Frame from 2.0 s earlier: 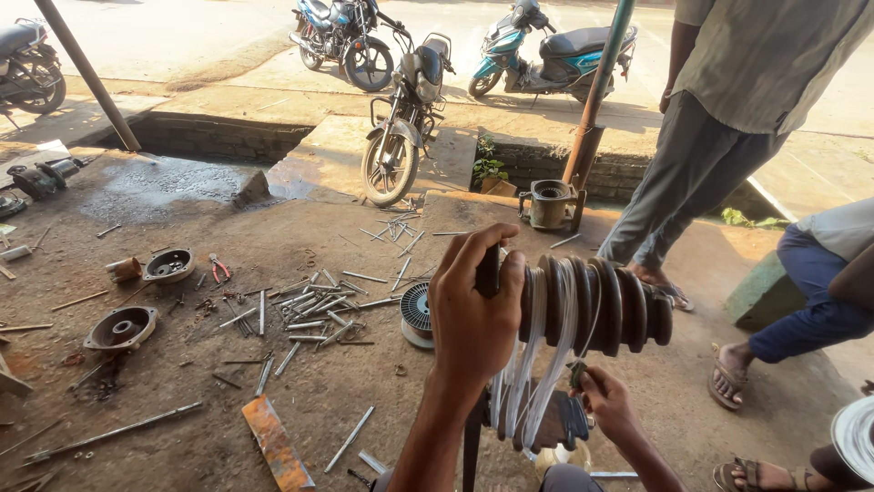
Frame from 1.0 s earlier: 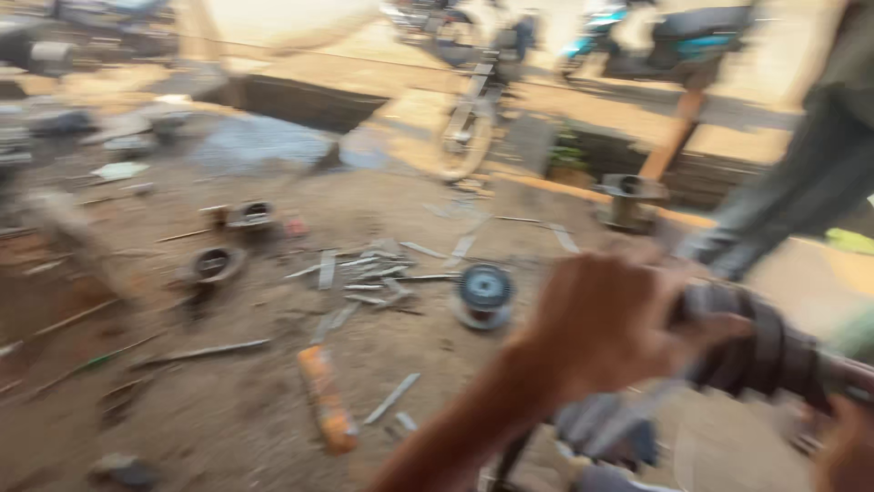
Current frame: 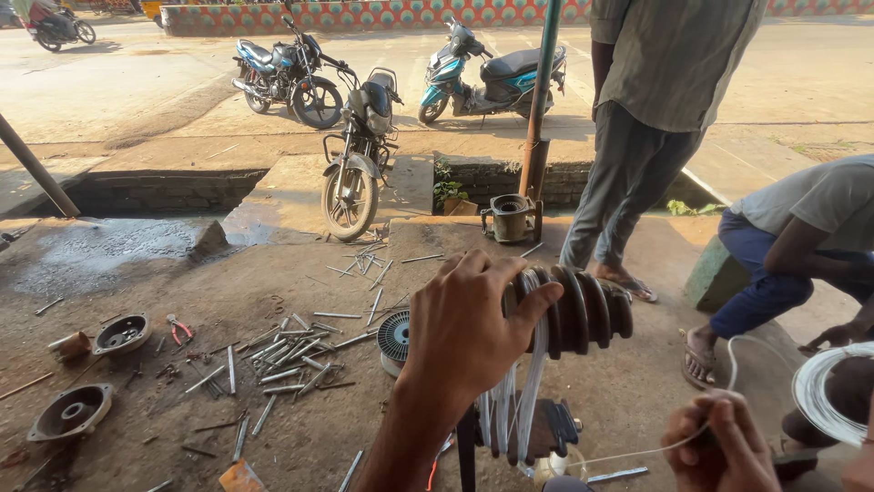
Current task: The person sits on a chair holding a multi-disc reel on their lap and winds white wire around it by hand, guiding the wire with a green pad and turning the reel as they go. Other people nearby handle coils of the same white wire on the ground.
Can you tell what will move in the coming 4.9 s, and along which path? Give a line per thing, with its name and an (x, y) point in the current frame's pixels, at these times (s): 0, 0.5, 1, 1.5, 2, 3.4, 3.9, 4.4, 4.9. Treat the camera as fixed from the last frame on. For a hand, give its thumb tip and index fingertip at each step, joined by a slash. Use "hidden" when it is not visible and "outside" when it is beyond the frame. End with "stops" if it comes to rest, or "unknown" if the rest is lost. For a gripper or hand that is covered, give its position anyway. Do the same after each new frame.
multi-disc winding reel: (563, 314) (556, 320) (557, 329) (545, 318) (547, 330) (518, 344) (524, 351) (547, 369) (584, 363)
loose white wire: (669, 446) (578, 383) (693, 392) (680, 427) (576, 427) outside (617, 322) (630, 296) (654, 342)
small green pad: (710, 430) (601, 379) (654, 418) outside hidden hidden (664, 335) (691, 363) (735, 410)
left hand: (559, 294)/(515, 269) (540, 279)/(508, 269) (539, 293)/(514, 282) (527, 281)/(506, 268) (525, 297)/(503, 281) (488, 305)/(482, 294) (506, 305)/(503, 289) (563, 350)/(542, 269) (605, 342)/(564, 260)
right hand: (731, 397)/(708, 393) (614, 364)/(604, 361) (698, 401)/(650, 392) outside/(667, 474) outside (798, 470)/outside (704, 317)/(681, 326) (627, 347)/(609, 344) (682, 384)/(683, 374)

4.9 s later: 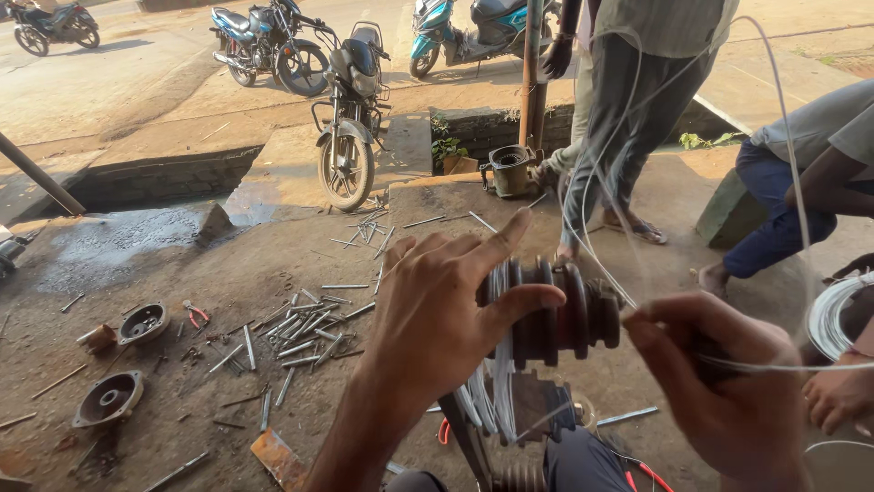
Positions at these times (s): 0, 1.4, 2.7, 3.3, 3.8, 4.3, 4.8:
multi-disc winding reel: (535, 325) (492, 289) (484, 286) (495, 264) (479, 275) (488, 296) (518, 262)
loose white wire: (621, 294) (612, 341) (600, 334) (567, 372) (681, 391) (616, 248) (561, 361)
small green pad: (703, 358) (583, 405) (646, 399) hidden hidden (614, 293) hidden
left hand: (554, 302)/(515, 217) (513, 271)/(474, 234) (477, 259)/(463, 240) (492, 223)/(473, 222) (475, 243)/(458, 233) (436, 241)/(422, 195) (521, 230)/(486, 230)
right hand: (649, 336)/(651, 325) (596, 377)/(579, 385) (698, 357)/(658, 354) (779, 380)/(732, 374) (685, 422)/(667, 428) (636, 273)/(626, 263) (623, 438)/(604, 432)

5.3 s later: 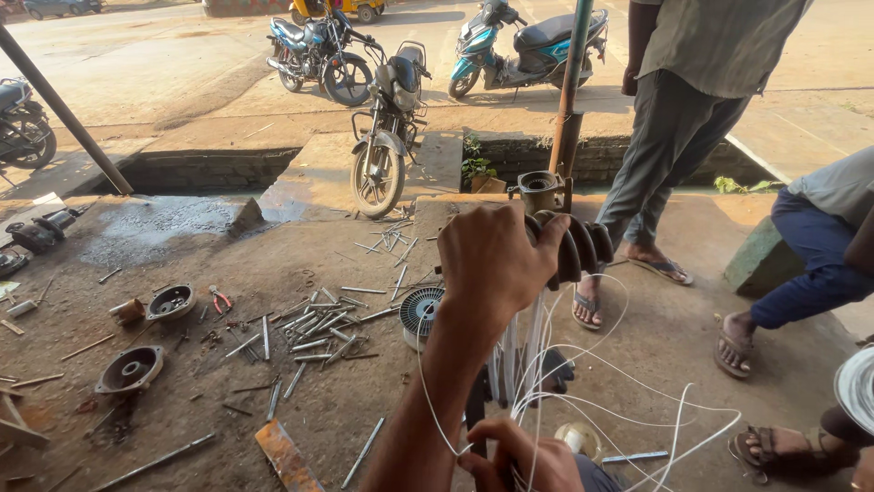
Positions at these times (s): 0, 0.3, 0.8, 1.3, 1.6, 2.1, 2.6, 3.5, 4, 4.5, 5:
multi-disc winding reel: (563, 257) (563, 251) (580, 254) (563, 267) (557, 277) (549, 278) (505, 274) (521, 292) (562, 255) (569, 219) (595, 240)
loose white wire: (560, 396) (629, 423) (638, 346) (691, 343) (763, 343) (678, 387) (683, 421) (665, 244) (696, 308) (680, 305) (712, 339)
small green pad: hidden hidden (573, 311) hidden hidden hidden hidden (678, 284) hidden hidden hidden
left hand: (567, 221)/(520, 240) (570, 216)/(523, 232) (568, 229)/(540, 243) (544, 300)/(530, 220) (533, 311)/(537, 229) (526, 314)/(545, 233) (497, 338)/(510, 227) (509, 355)/(473, 193) (564, 293)/(519, 138) (604, 224)/(539, 104) (624, 245)/(547, 157)
right hand: (467, 458)/(479, 446) (510, 371)/(507, 379) (531, 284)/(540, 298) (588, 283)/(593, 301) (676, 281)/(665, 299) (728, 344)/(713, 366) (700, 445)/(678, 438) (717, 261)/(703, 256) (654, 264)/(633, 257) (576, 282)/(591, 255) (747, 297)/(751, 297)

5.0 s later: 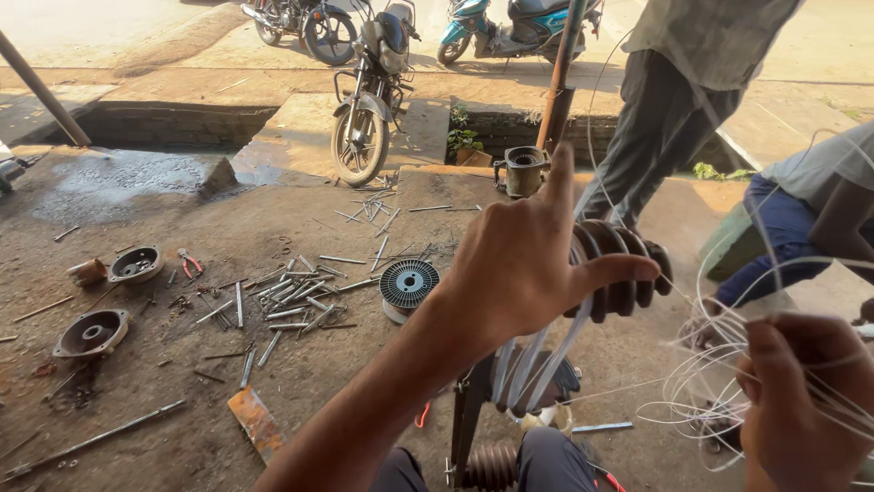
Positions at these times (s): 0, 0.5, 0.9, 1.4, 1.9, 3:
multi-disc winding reel: (608, 260) (559, 265) (542, 257) (547, 256) (557, 267) (528, 251)
loose white wire: (717, 369) (733, 455) (722, 463) (628, 377) (648, 311) (761, 461)
small green pad: hidden outside outside (648, 394) (682, 338) hidden
left hand: (647, 274)/(556, 153) (587, 276)/(524, 265) (559, 270)/(500, 248) (573, 269)/(493, 264) (564, 241)/(529, 228) (543, 231)/(498, 216)
right hand: (762, 328)/(765, 327) (835, 489)/(818, 477) (785, 487)/(776, 485) (664, 358)/(661, 360) (708, 303)/(701, 305) (807, 423)/(795, 426)

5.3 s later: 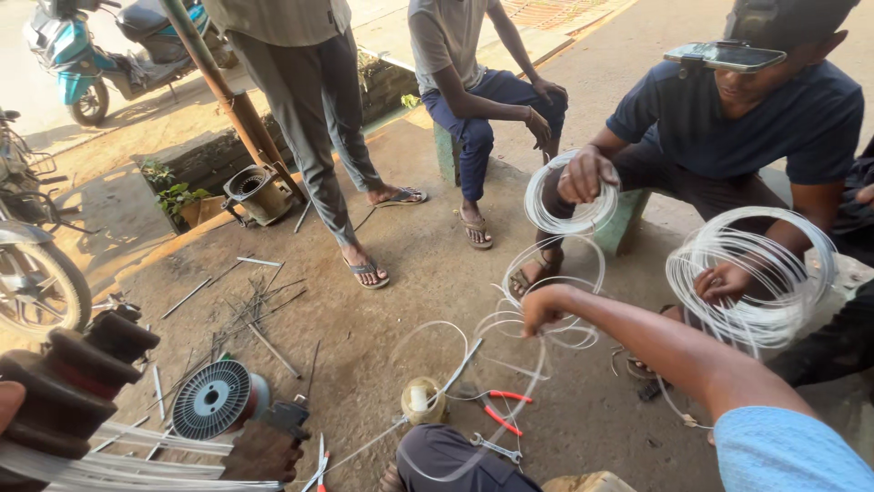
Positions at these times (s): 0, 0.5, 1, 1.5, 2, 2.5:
multi-disc winding reel: hidden (65, 398) (52, 401) (57, 411) (97, 377) (92, 391)
loose white wire: (526, 328) (509, 323) (520, 324) (519, 353) (539, 319) (503, 339)
right hand: (519, 343)/(536, 338) (514, 326)/(528, 330) (501, 327)/(514, 314) (502, 332)/(510, 322) (518, 302)/(540, 300) (451, 311)/(453, 304)

